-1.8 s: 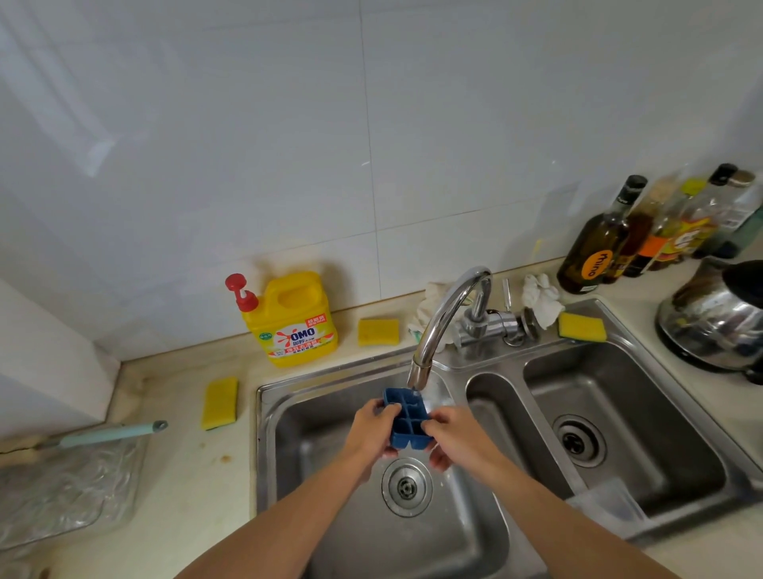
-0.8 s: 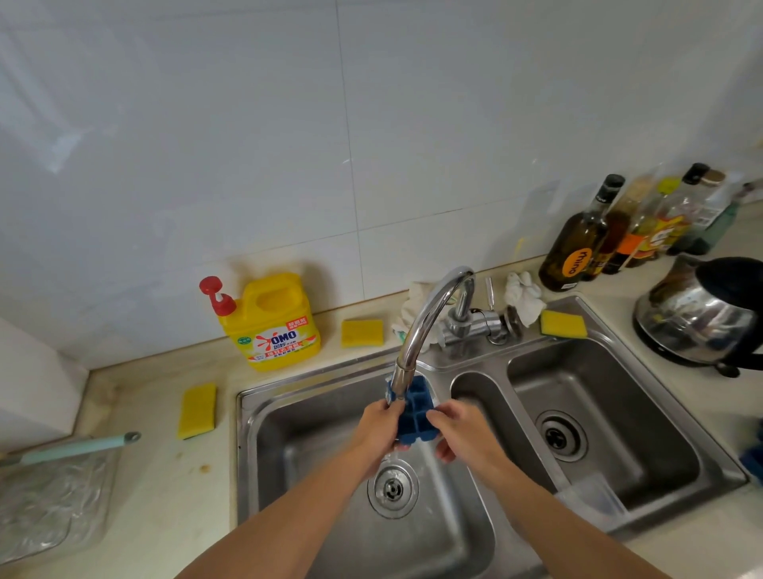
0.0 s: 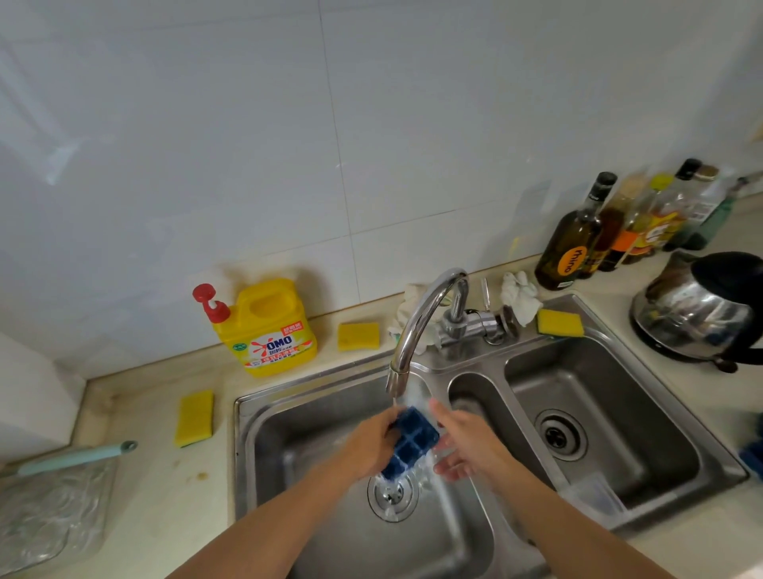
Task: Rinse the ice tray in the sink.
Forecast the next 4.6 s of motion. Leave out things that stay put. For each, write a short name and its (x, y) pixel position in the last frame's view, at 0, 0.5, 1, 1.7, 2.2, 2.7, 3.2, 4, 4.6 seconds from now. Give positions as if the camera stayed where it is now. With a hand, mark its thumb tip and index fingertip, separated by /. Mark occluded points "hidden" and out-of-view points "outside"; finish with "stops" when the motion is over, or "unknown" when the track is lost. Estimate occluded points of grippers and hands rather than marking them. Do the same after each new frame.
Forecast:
blue ice cube tray: (409, 443) (497, 391) (619, 400) (654, 401) (653, 408) (723, 437) outside outside outside
left hand: (404, 428)/(414, 413) (460, 427)/(455, 385) (520, 423)/(519, 418) (575, 405)/(571, 400) (603, 404)/(595, 395) (704, 440)/(701, 421) outside (759, 455)/(753, 434) outside
right hand: (429, 402)/(429, 425) (518, 395)/(527, 387) (640, 410)/(648, 380) (682, 417)/(692, 385) (685, 415)/(683, 385) outside outside outside outside

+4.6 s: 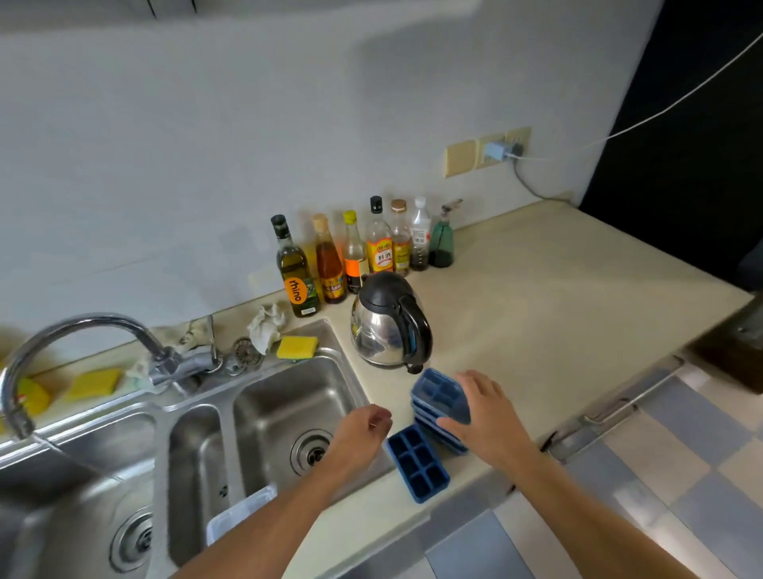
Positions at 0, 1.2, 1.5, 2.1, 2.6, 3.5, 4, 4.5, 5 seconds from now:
blue ice cube tray: (442, 400) (77, 484) (57, 499) (75, 468) (96, 460) (119, 471) (67, 485) (88, 469) (98, 464)
clear plastic tray lid: (445, 393) (26, 483) outside (1, 460) (17, 449) (28, 461) outside (51, 461) (121, 530)
left hand: (386, 420)/(390, 416) (28, 464)/(98, 462) (21, 472)/(79, 482) (57, 438)/(76, 465) (76, 422)/(96, 458) (92, 437)/(119, 469) (41, 447)/(60, 486) (66, 440)/(78, 467) (73, 435)/(93, 458)
right hand: (438, 414)/(452, 372) (19, 506)/(60, 489) outside/(31, 495) (20, 467)/(58, 460) (50, 458)/(88, 450) (85, 469)/(114, 459) (99, 449)/(132, 452) (169, 472)/(180, 467) (246, 534)/(248, 483)

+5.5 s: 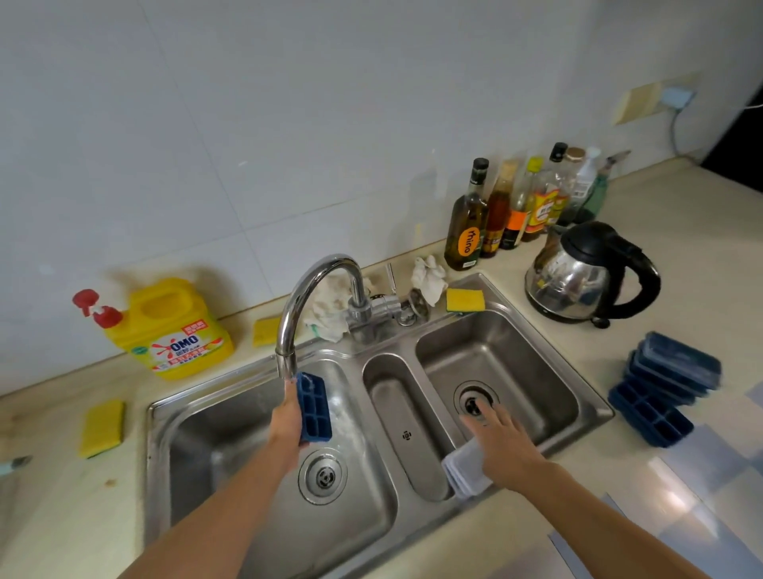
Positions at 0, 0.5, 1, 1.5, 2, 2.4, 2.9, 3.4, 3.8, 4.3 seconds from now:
blue ice cube tray: (314, 407) (286, 408) (305, 398) (324, 389) (313, 386) (286, 394) (297, 393) (309, 396) (305, 394) (300, 392)
clear plastic tray lid: (472, 463) (404, 430) stops
left hand: (295, 380)/(311, 399) (257, 374)/(298, 389) (299, 385)/(309, 384) (306, 404)/(315, 391) (289, 395)/(298, 389) (277, 404)/(254, 382) (289, 403)/(295, 396) (300, 397)/(309, 388) (294, 410)/(304, 394) (283, 407)/(295, 398)
right hand: (494, 454)/(461, 406) (347, 409)/(348, 387) (313, 403)/(315, 405) (335, 377)/(327, 371) (326, 395)/(326, 375) (302, 400)/(298, 391) (320, 399)/(311, 402) (317, 392)/(314, 387) (313, 390)/(311, 389) (315, 375)/(306, 361)

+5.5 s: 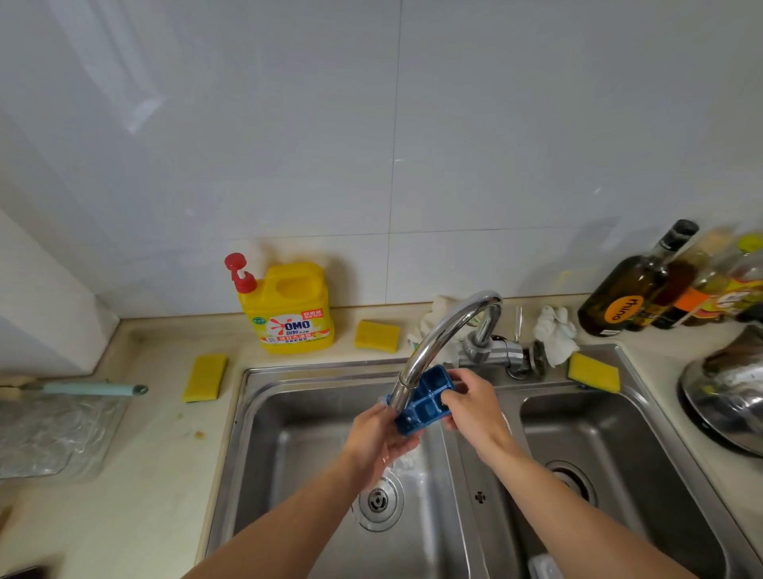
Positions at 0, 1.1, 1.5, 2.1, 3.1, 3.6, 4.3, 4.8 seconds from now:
blue ice cube tray: (423, 400) (377, 411) (381, 407) (383, 428) (414, 416) (403, 420) (424, 420) (411, 434)
left hand: (398, 410)/(410, 409) (353, 394)/(351, 393) (367, 390)/(363, 379) (359, 393)/(355, 406) (378, 406)/(392, 411) (377, 398)/(375, 401) (394, 407)/(390, 412) (378, 418)/(386, 425)
right hand: (444, 397)/(434, 380) (398, 421)/(391, 412) (402, 410)/(393, 410) (409, 416)/(401, 431) (439, 404)/(435, 402) (426, 418)/(420, 425) (449, 406)/(435, 422) (438, 405)/(422, 442)

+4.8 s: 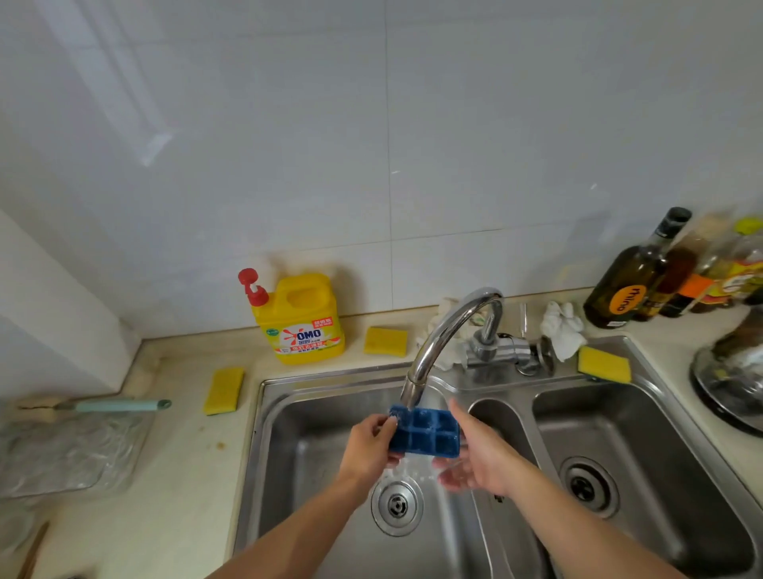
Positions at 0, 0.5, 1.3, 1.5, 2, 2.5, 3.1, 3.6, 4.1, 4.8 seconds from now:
blue ice cube tray: (424, 432) (465, 442) (647, 404) (669, 433) (667, 478) (643, 472) (687, 484) outside outside outside
left hand: (391, 419)/(399, 425) (424, 446)/(433, 451) (543, 464)/(550, 474) (564, 482)/(575, 492) (592, 465)/(599, 474) (592, 446)/(601, 461) (645, 487)/(629, 462) outside outside outside
right hand: (448, 402)/(435, 440) (484, 427)/(476, 449) (705, 440)/(709, 406) (743, 469)/(737, 430) (722, 509)/(728, 475) (683, 492)/(693, 470) outside/(748, 505) outside outside outside

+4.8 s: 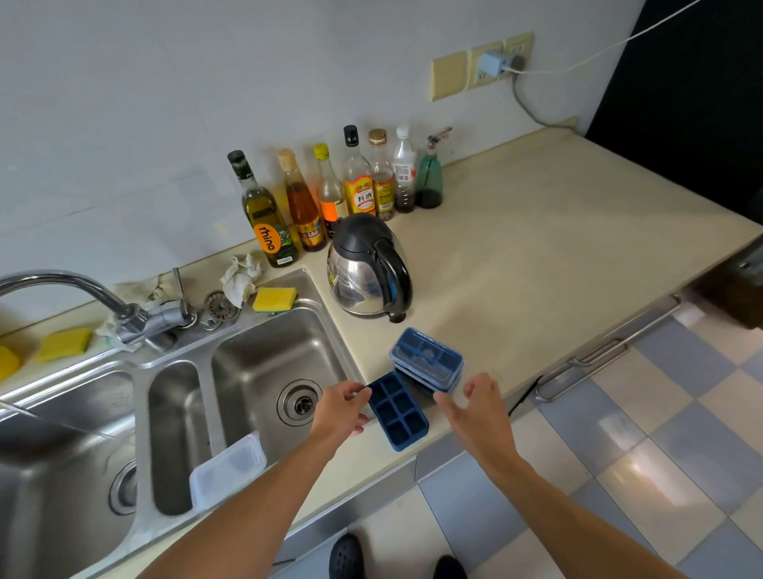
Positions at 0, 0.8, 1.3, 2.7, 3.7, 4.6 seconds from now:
blue ice cube tray: (397, 411) (415, 404) stops
blue ice cube tray: (426, 363) (392, 344) (176, 371) (38, 417) (18, 431) (67, 417)
clear plastic tray lid: (427, 357) (394, 337) (177, 362) (39, 411) (90, 394) (220, 470)
left hand: (366, 390)/(368, 391) (331, 363)/(338, 371) (142, 358)/(195, 361) (44, 400)/(49, 418) outside/(25, 429) (58, 390)/(72, 409)
right hand: (437, 394)/(462, 395) (385, 358)/(403, 330) (141, 377)/(174, 352) outside/(17, 412) (75, 394)/(88, 405) (238, 482)/(227, 428)

